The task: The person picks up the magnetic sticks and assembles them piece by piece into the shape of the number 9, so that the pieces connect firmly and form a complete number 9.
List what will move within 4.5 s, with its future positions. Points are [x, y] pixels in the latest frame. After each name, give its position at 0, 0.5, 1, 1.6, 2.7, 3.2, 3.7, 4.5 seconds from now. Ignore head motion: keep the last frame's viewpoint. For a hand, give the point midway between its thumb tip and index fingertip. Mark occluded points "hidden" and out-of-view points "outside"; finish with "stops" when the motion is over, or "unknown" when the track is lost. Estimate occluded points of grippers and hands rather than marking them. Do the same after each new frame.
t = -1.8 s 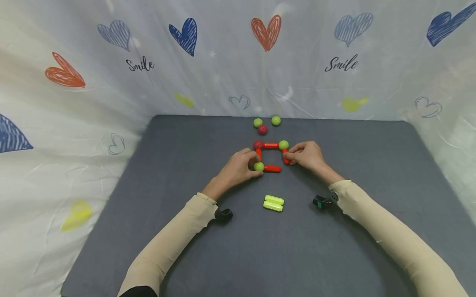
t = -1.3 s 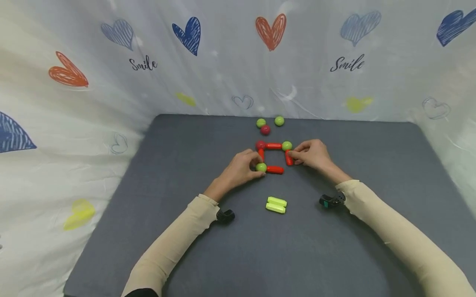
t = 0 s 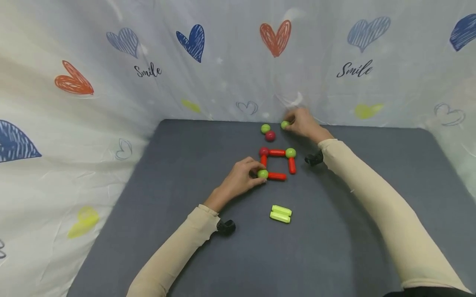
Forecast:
green magnetic ball: [286, 125] [307, 140] [310, 169] [297, 178] stops
right hand: [283, 124] [305, 140] [307, 168] [294, 178] [300, 164] [291, 163] stops

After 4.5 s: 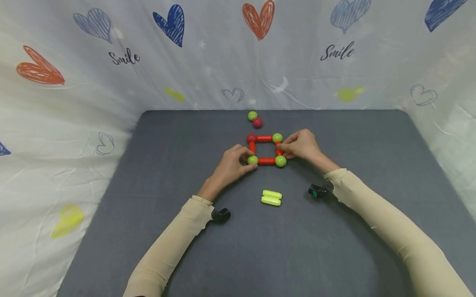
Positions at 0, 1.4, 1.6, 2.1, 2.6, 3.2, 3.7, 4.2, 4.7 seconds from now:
yellow-green magnetic stick: [272, 194] [273, 189] [280, 180] [285, 173] stops
left hand: [254, 161] [254, 161] [254, 161] [254, 162] [254, 161] [250, 145] [254, 123] [260, 126] [252, 126]
right hand: [278, 147] [273, 191] [281, 183] [284, 174] stops

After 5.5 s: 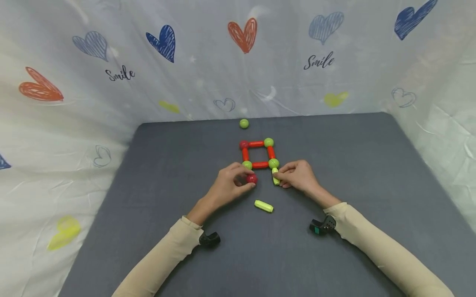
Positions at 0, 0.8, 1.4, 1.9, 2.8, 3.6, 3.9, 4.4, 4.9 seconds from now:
red magnetic ball: [252, 179] [272, 187] [275, 185] stops
yellow-green magnetic stick: [264, 206] [264, 206] [264, 206] [264, 206] [263, 205] [259, 192] [260, 188] stops
left hand: [253, 181] [272, 189] [274, 188] [273, 186] [265, 203] [260, 195] [261, 189] [263, 189] [243, 182]
right hand: [274, 175] [271, 172] [272, 172] [275, 184] stops

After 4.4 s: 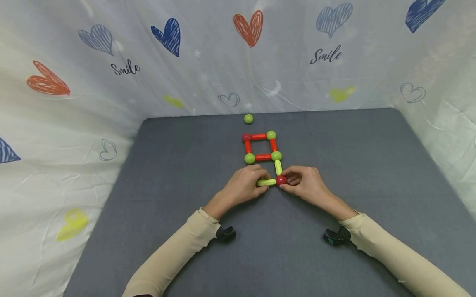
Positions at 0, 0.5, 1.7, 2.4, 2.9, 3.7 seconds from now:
green magnetic ball: [248, 119] [248, 119] [249, 120] [229, 131] [230, 158] [247, 186]
left hand: [267, 185] [247, 178] [250, 121] [229, 131] [231, 158] [248, 186]

